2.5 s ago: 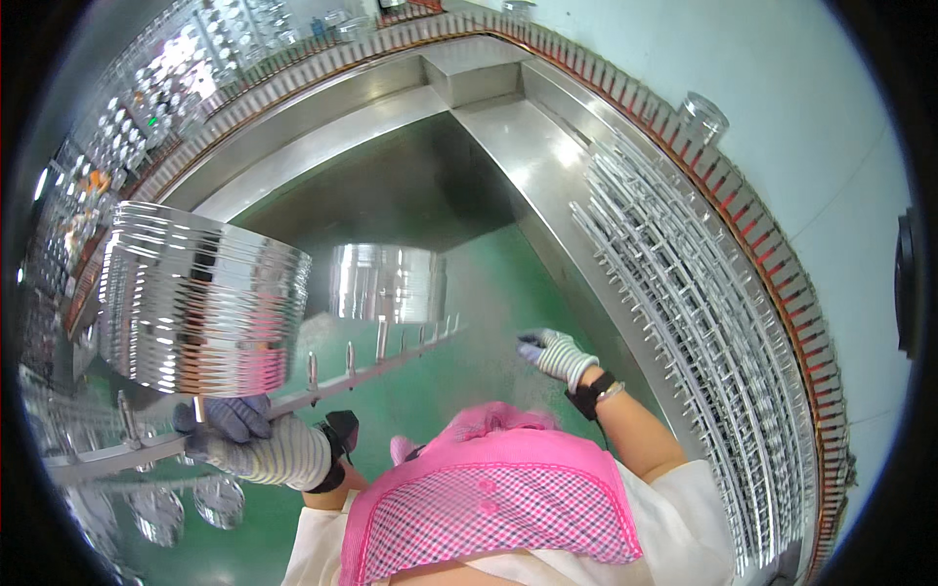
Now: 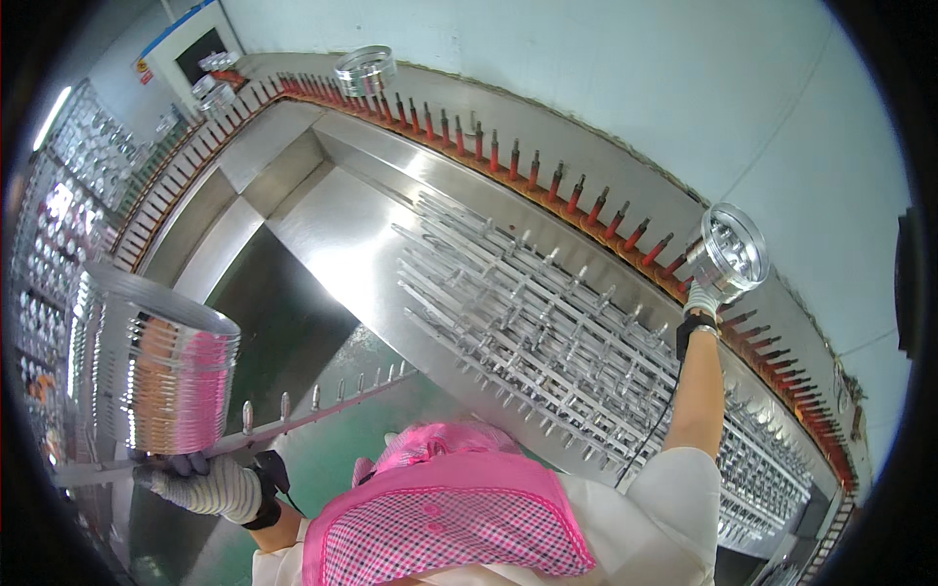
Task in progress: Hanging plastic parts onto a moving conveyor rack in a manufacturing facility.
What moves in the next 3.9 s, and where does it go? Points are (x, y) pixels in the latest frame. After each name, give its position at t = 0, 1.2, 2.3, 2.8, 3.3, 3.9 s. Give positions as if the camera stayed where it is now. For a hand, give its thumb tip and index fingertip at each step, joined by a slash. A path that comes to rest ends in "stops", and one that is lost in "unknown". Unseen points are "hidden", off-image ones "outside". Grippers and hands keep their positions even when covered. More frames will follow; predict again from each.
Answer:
long metal peg rack: (169, 463) (226, 576) outside outside outside outside
ribbed chrome plastic cylinder: (728, 252) (676, 238) stops
ribbed chrome plastic cylinder: (151, 366) (402, 570) (840, 402) (817, 359) (833, 422) (833, 422)
left hand: (143, 474)/(137, 443) (225, 585)/(211, 541) outside outside outside outside/(352, 582)
right hand: (695, 281)/(710, 270) (372, 493)/(367, 488) (818, 387)/(812, 384) (788, 353)/(800, 347) (702, 475)/(705, 454) (359, 573)/(356, 579)

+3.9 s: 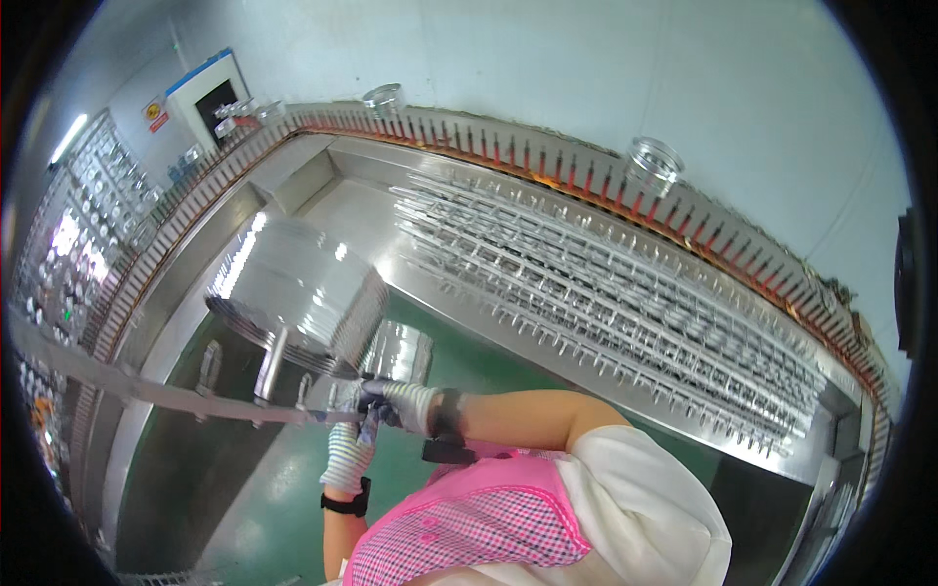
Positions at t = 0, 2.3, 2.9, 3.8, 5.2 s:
long metal peg rack: (330, 416) (505, 504) (656, 441) (657, 553) outside
ribbed chrome plastic cylinder: (396, 356) (768, 252) (778, 252) (778, 252) hidden
ribbed chrome plastic cylinder: (298, 293) (418, 386) (706, 371) (862, 388) hidden
left hand: (372, 419)/(363, 401) (518, 494)/(464, 472) (674, 461)/(639, 417) (673, 553)/(645, 531) unknown
right hand: (368, 384)/(366, 397) (745, 289)/(748, 282) (676, 447)/(653, 437) (847, 375)/(843, 372) (595, 560)/(594, 546)

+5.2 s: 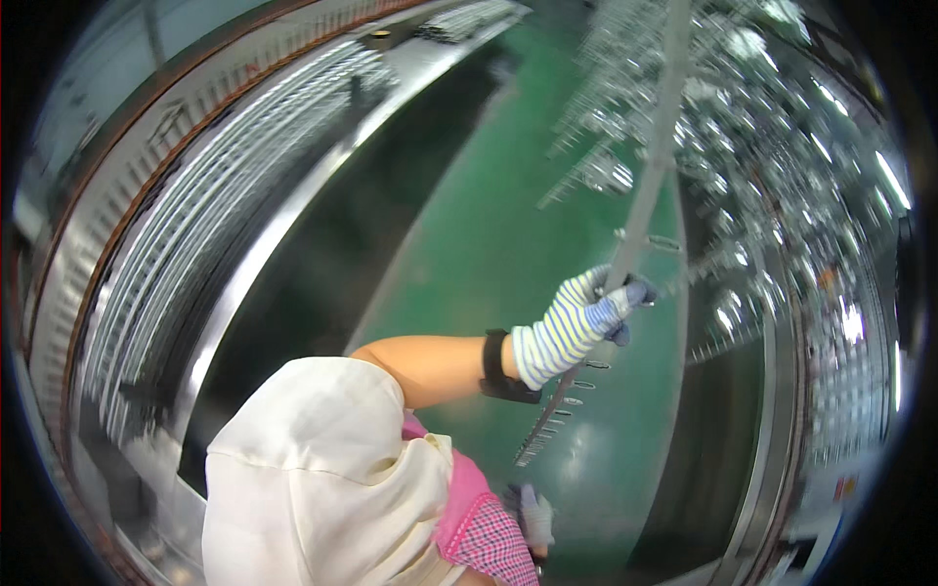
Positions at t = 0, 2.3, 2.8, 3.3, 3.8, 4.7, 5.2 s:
long metal peg rack: (619, 278) (755, 220) (755, 220) (755, 220) (755, 220) hidden hidden
long metal peg rack: hidden (632, 97) (623, 77) (659, 77) (639, 138) (763, 391) (749, 529)
ribbed chrome plastic cylinder: hidden (610, 162) (601, 151) (622, 151) (617, 208) (596, 540) outside
ribbed chrome plastic cylinder: hidden (652, 118) (640, 107) (662, 113) (647, 178) (721, 487) outside
ribbed chrome plastic cylinder: hidden (693, 77) (685, 66) (704, 71) (688, 132) (831, 363) (807, 509)
ribbed chrome plastic cylinder: hidden hidden hidden (733, 28) (733, 84) hidden hidden
left hand: (636, 287)/(644, 288) (367, 179)/(369, 179) (633, 74)/(629, 65) (671, 76)/(673, 76) (650, 134)/(651, 141) (793, 382)/(788, 397) (775, 531)/(763, 537)
right hand: (525, 489)/(517, 494) (540, 393)/(542, 396) (528, 430)/(525, 436) (550, 381)/(550, 390) (544, 367)/(535, 378) (597, 511)/(592, 508) (595, 585)/(589, 580)

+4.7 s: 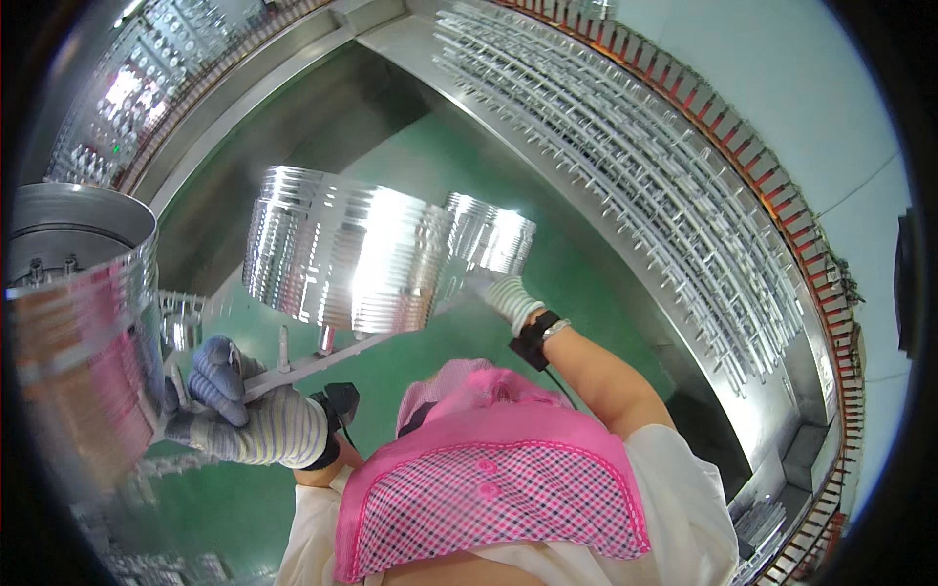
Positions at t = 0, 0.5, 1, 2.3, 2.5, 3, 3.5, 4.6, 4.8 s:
long metal peg rack: (220, 398) (353, 103) (393, 53) (478, 17) (473, 25) (484, 135) (591, 173) (615, 250) (609, 242)
ribbed chrome plastic cylinder: (488, 239) (562, 156) (798, 179) (748, 88) (743, 55) stops
ribbed chrome plastic cylinder: (349, 252) (497, 62) (512, 48) (580, 22) (597, 10) (615, 114) (742, 172) (826, 272) (825, 258)
ribbed chrome plastic cylinder: (81, 330) (293, 3) outside outside outside outside (728, 81) (727, 105) (744, 109)
left hand: (171, 424)/(184, 396) (334, 65)/(355, 74) (391, 6)/(414, 17) outside outside (505, 81)/(519, 113) (656, 154)/(645, 154) (682, 218)/(637, 180) (678, 220)/(644, 198)
right hand: (469, 281)/(466, 280) (517, 167)/(515, 175) (759, 195)/(764, 198) (724, 148)/(731, 149) (726, 140)/(731, 131) (573, 186)/(573, 184) (708, 179)/(678, 184) (800, 291)/(807, 289) (792, 268)/(793, 272)

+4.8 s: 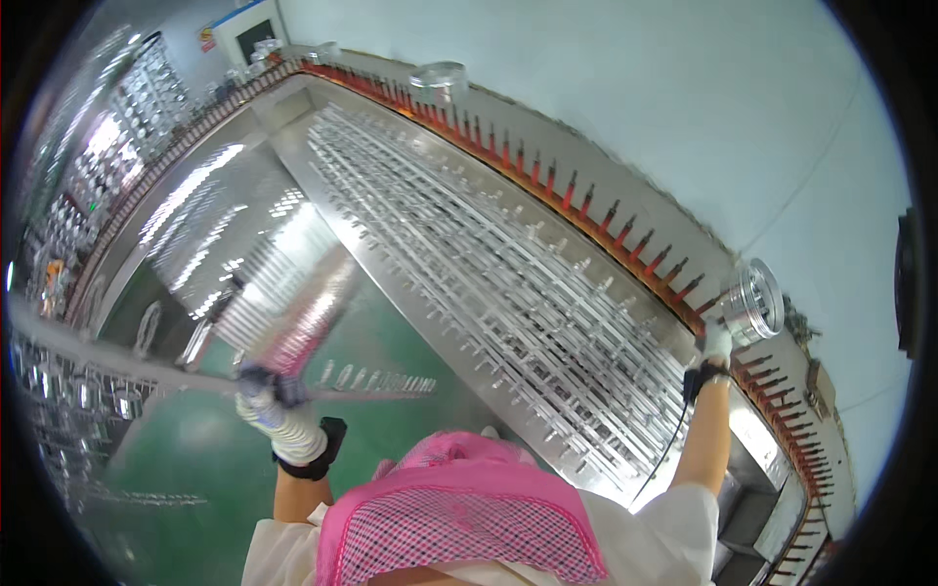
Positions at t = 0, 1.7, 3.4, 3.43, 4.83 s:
long metal peg rack: (252, 387) (353, 491) (336, 551) (335, 548) outside
ribbed chrome plastic cylinder: (750, 303) (530, 93) stops
ribbed chrome plastic cylinder: (249, 264) (798, 447) (808, 527) stops
ribbed chrome plastic cylinder: hidden (371, 336) (477, 418) (481, 412) hidden
ribbed chrome plastic cylinder: hidden (341, 282) (418, 413) (425, 412) (438, 532)
left hand: (248, 382)/(252, 356) (358, 487)/(367, 475) (361, 555)/(368, 523) (358, 560)/(361, 518) outside
right hand: (704, 324)/(707, 327) (769, 425)/(763, 424) (413, 506)/(409, 476) (408, 499)/(394, 480) (818, 505)/(814, 509)

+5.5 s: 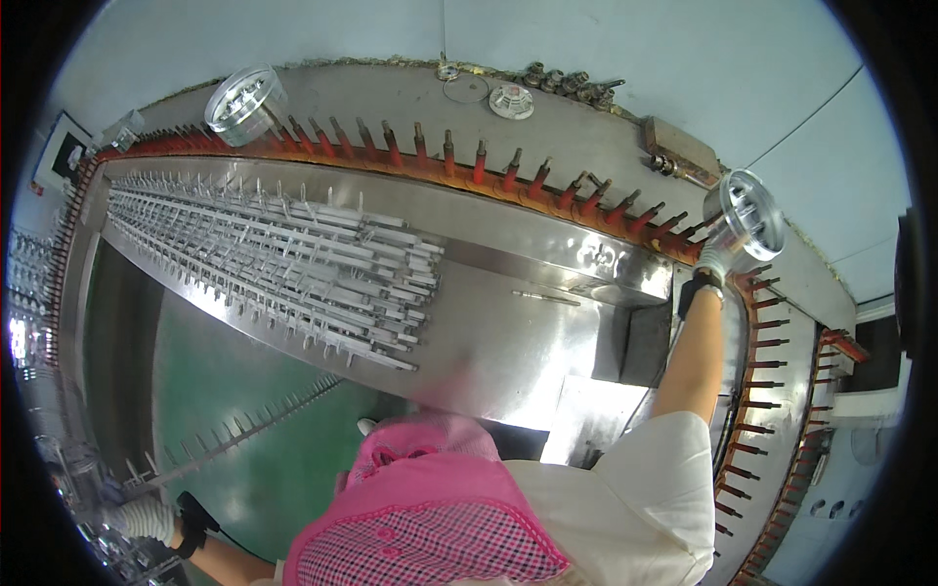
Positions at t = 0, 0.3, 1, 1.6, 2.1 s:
long metal peg rack: (120, 494) (121, 493) (117, 498) (130, 528) (113, 507)
ribbed chrome plastic cylinder: (744, 220) (634, 339) stops
ribbed chrome plastic cylinder: hidden (71, 413) hidden (88, 494) (729, 342)
left hand: (101, 504)/(97, 483) (112, 489)/(110, 468) (112, 516)/(95, 468) (124, 539)/(99, 496) (105, 509)/(104, 484)
right hand: (714, 231)/(733, 234) (693, 233)/(705, 231) (110, 526)/(103, 497) (78, 483)/(89, 479) (691, 330)/(682, 324)

